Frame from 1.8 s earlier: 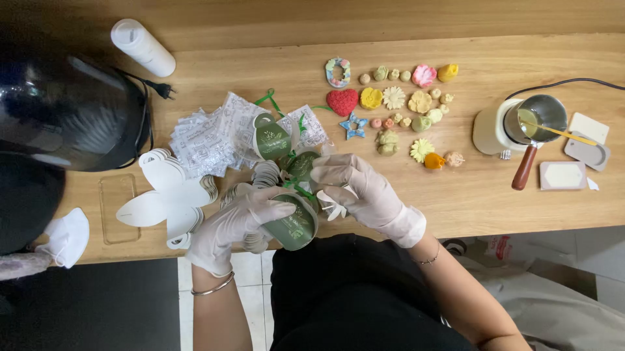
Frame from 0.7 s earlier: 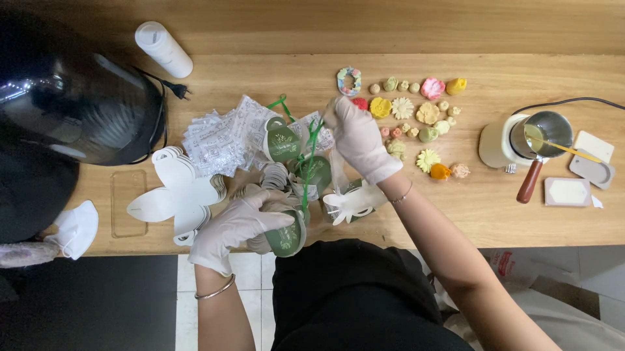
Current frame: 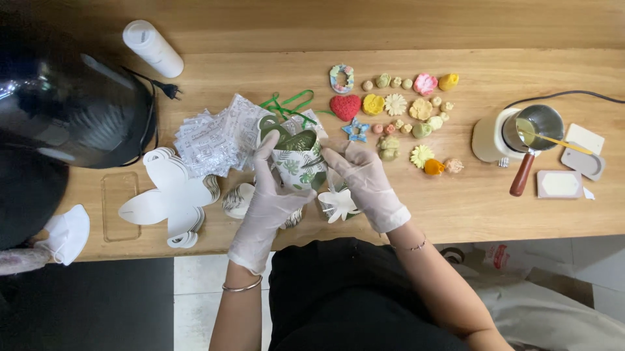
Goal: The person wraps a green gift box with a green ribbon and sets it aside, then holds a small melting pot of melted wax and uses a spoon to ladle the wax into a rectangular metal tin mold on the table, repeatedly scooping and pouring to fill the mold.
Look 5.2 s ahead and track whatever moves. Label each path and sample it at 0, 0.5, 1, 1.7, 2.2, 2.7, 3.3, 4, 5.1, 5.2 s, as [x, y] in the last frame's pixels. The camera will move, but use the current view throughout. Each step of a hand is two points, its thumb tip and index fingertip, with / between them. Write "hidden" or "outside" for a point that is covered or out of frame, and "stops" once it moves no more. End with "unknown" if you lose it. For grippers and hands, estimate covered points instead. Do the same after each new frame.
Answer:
green leaf-print gift box: [298, 163] [324, 153] [319, 164] [336, 162] [367, 150] [348, 167] [342, 197] stops
clear printed plastic bag: hidden hidden hidden [334, 165] [332, 174] [331, 182] [314, 176] [354, 189] [385, 192] [388, 188]
teal and white wax star: hidden hidden hidden hidden hidden [332, 169] [312, 173] [367, 166] [440, 155] [446, 150]
left hand: [314, 192]/[277, 133] [314, 164]/[309, 129] [335, 176]/[308, 135] [322, 166]/[312, 157] [318, 165]/[321, 159] [318, 178]/[305, 178] [293, 171]/[289, 154] [340, 180]/[337, 154] [378, 177]/[378, 166] [377, 176]/[377, 164]
right hand: [326, 154]/[318, 146] [318, 174]/[344, 137] [351, 167]/[351, 148] [373, 161]/[380, 140] [388, 148]/[369, 137] [357, 169]/[351, 160] [347, 162]/[351, 144] [364, 185]/[359, 169] [401, 183]/[403, 182] [407, 182]/[410, 179]

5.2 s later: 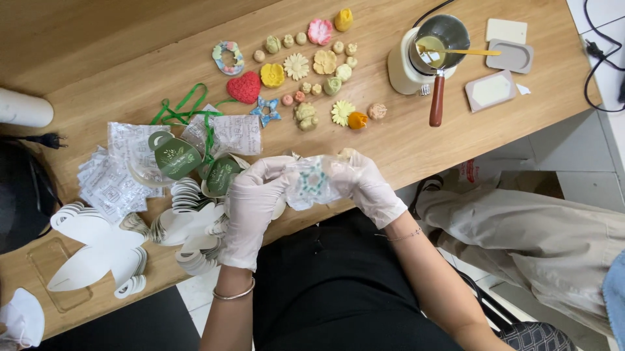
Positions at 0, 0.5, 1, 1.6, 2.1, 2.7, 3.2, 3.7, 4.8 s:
clear printed plastic bag: [317, 181] [213, 171] [177, 255] stops
teal and white wax star: [312, 180] [378, 134] [387, 171] stops
green leaf-print gift box: hidden hidden hidden hidden outside outside [293, 281] [260, 245] [275, 215]
green ribbon: hidden hidden hidden hidden hidden outside [298, 198] [238, 200] [270, 179]
left hand: [297, 178]/[294, 164] [194, 199]/[196, 188] [199, 197]/[115, 178] unknown
right hand: [334, 171]/[338, 164] [393, 142]/[394, 144] [401, 149]/[401, 144] [324, 161]/[313, 154] [303, 197]/[290, 196] [316, 320]/[341, 307] [320, 125]/[317, 136] [279, 200]/[278, 191] [293, 184]/[289, 167]

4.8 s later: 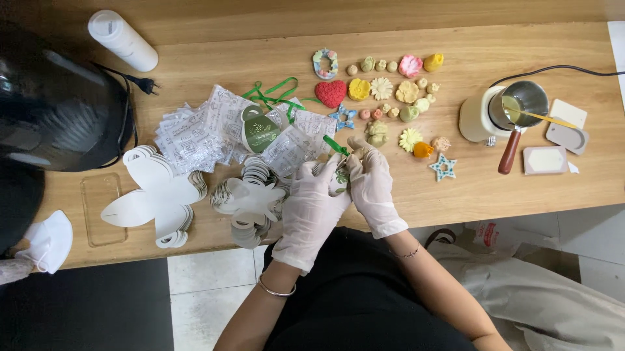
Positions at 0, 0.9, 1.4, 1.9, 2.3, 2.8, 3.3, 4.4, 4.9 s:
green leaf-print gift box: [337, 175] [319, 195] [296, 190] [295, 173] [317, 174] [313, 174] [307, 169] [271, 152] [271, 152]
green ribbon: [336, 146] [361, 145] [290, 105] [317, 112] stops
clear printed plastic bag: hidden hidden hidden hidden hidden hidden [305, 166] [352, 184] [343, 187]
round cream wax flower: hidden hidden hidden hidden hidden hidden [299, 163] [354, 184] [330, 186]
left hand: [351, 191]/[339, 155] [320, 203]/[296, 161] [311, 210]/[284, 168] [307, 188]/[303, 162] [305, 174]/[309, 147] [322, 187]/[281, 144] [293, 179]/[286, 160] [356, 199]/[338, 165] [324, 191]/[322, 167]
right hand: [353, 158]/[353, 143] [405, 115]/[404, 121] [305, 96]/[306, 82] [321, 172]/[327, 172] [336, 176]/[331, 170] [333, 169]/[346, 148] [381, 153]/[377, 144] [351, 184]/[344, 166] [359, 186]/[356, 168]

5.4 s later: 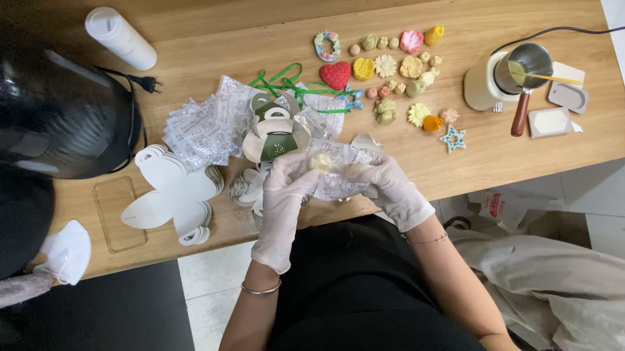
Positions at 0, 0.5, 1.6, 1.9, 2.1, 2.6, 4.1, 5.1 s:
clear printed plastic bag: [335, 169] [312, 174] [247, 123] [210, 111] stops
round cream wax flower: [321, 163] [300, 164] [384, 161] [395, 149] [387, 151] [364, 153] stops
gray silicone mold with oval cavity: [567, 97] [567, 97] [567, 97] [567, 97] [567, 97] [567, 97] [528, 105] [561, 70]
left hand: [317, 174]/[311, 155] [294, 172]/[283, 156] [240, 139]/[210, 93] [221, 155]/[178, 110] [230, 153]/[184, 123] [392, 168]/[393, 149] [555, 152]/[548, 151] [557, 78]/[551, 58]
right hand: [351, 177]/[349, 165] [358, 177]/[347, 165] [391, 163]/[385, 154] [395, 146]/[397, 141] [387, 148]/[393, 146] [446, 172]/[439, 171] [549, 108]/[549, 108] [554, 62]/[550, 52]

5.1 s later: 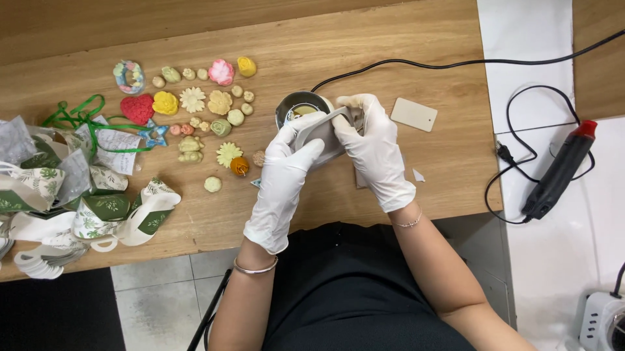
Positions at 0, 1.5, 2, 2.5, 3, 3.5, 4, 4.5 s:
gray silicone mold with oval cavity: [325, 135] [342, 143] [344, 144] [343, 148] [352, 146] [353, 141] [342, 139] [365, 150]
left hand: [320, 144]/[322, 116] [323, 125]/[344, 110] [318, 126]/[347, 109] [302, 116]/[352, 115] [321, 117]/[367, 117] [314, 112]/[357, 109] [323, 117]/[351, 117] [327, 120]/[363, 121]
right hand: [332, 119]/[341, 102] [368, 133]/[358, 117] [369, 130]/[368, 103] [326, 171]/[368, 90] [338, 143]/[369, 99] [382, 127]/[390, 90] [370, 139]/[367, 126] [418, 131]/[411, 118]

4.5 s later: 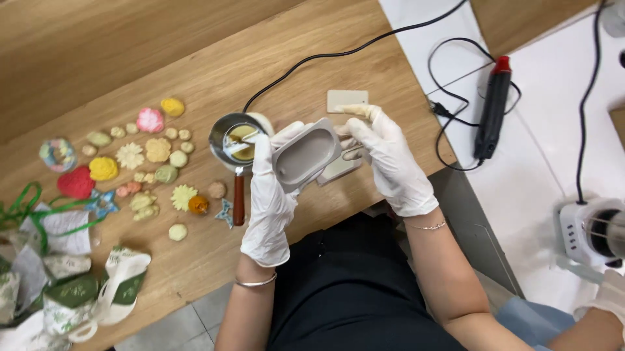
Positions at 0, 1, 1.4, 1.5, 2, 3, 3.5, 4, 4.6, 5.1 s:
gray silicone mold with oval cavity: [306, 155] [389, 157] [470, 124] [456, 121] [274, 221] outside outside outside [207, 211] [266, 112]
left hand: [258, 138]/[296, 128] [362, 145]/[366, 154] [334, 143]/[347, 148] [326, 150]/[344, 151] [198, 261]/[237, 214] outside/[118, 341] outside/[69, 331] outside [199, 225]/[207, 205] [246, 119]/[255, 109]
right hand: [348, 124]/[339, 113] [418, 141]/[410, 139] [500, 124]/[493, 120] [498, 113]/[488, 119] [266, 179]/[261, 185] [125, 281]/[135, 293] [79, 335]/[93, 342] [49, 341]/[65, 346] [252, 226]/[251, 211] [312, 99]/[305, 69]

